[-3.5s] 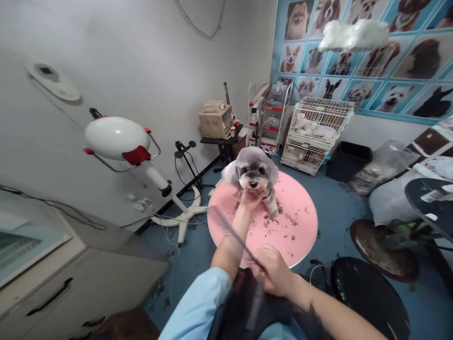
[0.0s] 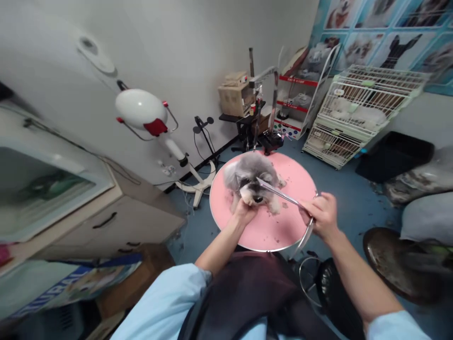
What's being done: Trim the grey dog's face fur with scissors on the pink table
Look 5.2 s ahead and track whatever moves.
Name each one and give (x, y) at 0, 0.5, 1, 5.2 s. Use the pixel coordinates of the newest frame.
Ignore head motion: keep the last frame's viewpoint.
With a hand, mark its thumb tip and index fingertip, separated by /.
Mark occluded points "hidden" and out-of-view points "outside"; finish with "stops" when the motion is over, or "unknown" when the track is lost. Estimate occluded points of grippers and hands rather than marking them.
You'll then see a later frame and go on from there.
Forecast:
purple grooming comb: (282, 195) (286, 184) hidden (274, 223)
silver grooming scissors: (306, 234) (290, 211) hidden (266, 174)
small grey dog: (252, 179) (249, 182) (251, 172) (247, 166)
left hand: (254, 197)/(246, 198) (247, 198)/(245, 190) (249, 189)/(245, 187) (240, 168)/(240, 167)
right hand: (299, 205)/(296, 204) (291, 185)/(288, 187) unknown

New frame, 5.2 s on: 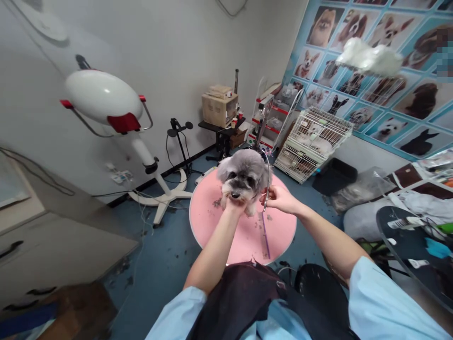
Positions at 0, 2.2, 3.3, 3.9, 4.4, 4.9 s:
silver grooming scissors: (268, 187) (272, 176) (278, 172) (266, 162) (266, 163) (271, 167)
right hand: (262, 206)/(261, 195) (281, 192)/(276, 189) (286, 187)/(282, 184) (291, 172)/(283, 171) (288, 177)/(286, 176) (284, 183)/(284, 177)

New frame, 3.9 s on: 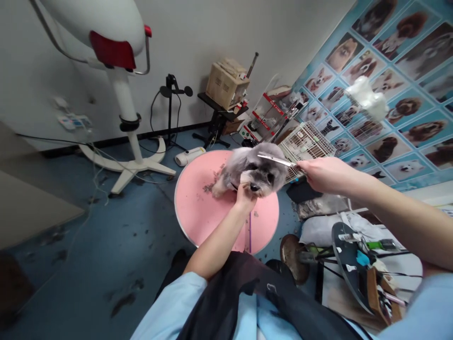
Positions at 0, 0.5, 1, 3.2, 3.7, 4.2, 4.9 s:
silver grooming scissors: (285, 162) (287, 163) (292, 169) (290, 156) (280, 161) (284, 160) (286, 158)
left hand: (249, 177)/(250, 172) (250, 177)/(251, 174) (249, 175)/(250, 172) (254, 177)/(257, 173) (258, 177)/(259, 177) (259, 178)/(260, 178) (261, 176)/(262, 179)
right hand: (309, 179)/(299, 175) (305, 183)/(303, 181) (302, 188)/(302, 181) (320, 168)/(314, 167) (315, 163)/(312, 169) (319, 161)/(316, 167) (324, 161)/(318, 165)

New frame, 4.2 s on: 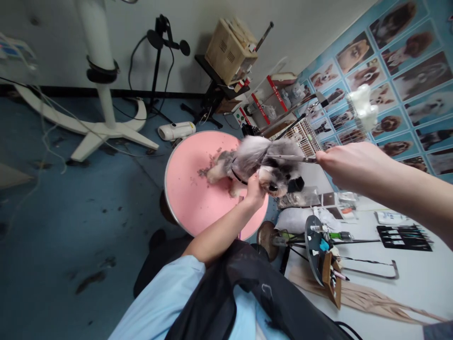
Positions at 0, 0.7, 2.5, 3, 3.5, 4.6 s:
silver grooming scissors: (299, 159) (301, 158) (250, 220) (259, 186) (258, 174) (244, 209)
small grey dog: (270, 165) (274, 169) (266, 160) (262, 160) hidden (266, 163)
left hand: (264, 171)/(267, 172) (267, 170)/(269, 173) (254, 169)/(251, 167) (257, 161)/(248, 162) unknown
right hand: (337, 167)/(331, 172) (341, 168)/(333, 171) (243, 221)/(243, 224) (262, 184)/(258, 179) (262, 180)/(259, 177) (246, 209)/(244, 212)

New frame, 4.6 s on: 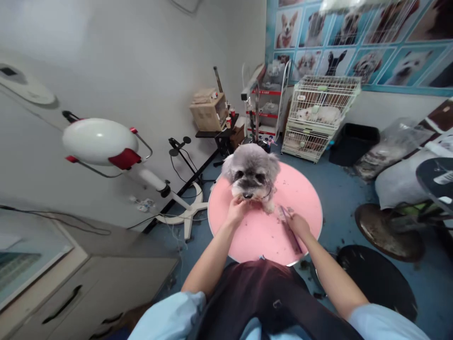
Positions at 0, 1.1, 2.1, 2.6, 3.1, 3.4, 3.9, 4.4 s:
purple grooming comb: (291, 231) (269, 213) (292, 234) stops
silver grooming scissors: (285, 215) (268, 260) (266, 210) (252, 203) (254, 199) (255, 201) (254, 205) (262, 203)
left hand: (253, 193)/(246, 193) (263, 189)/(256, 193) (249, 173)/(244, 183) (248, 178)/(243, 182) (248, 181)/(243, 182) (246, 179)/(242, 182) (243, 183)/(239, 183) (241, 182)/(238, 183)
right hand: (286, 215)/(288, 218) (276, 223)/(270, 213) (253, 222)/(256, 214) (244, 209)/(245, 203) (244, 211)/(245, 205) (245, 214)/(247, 207) (248, 217)/(248, 208) (261, 214)/(257, 206)

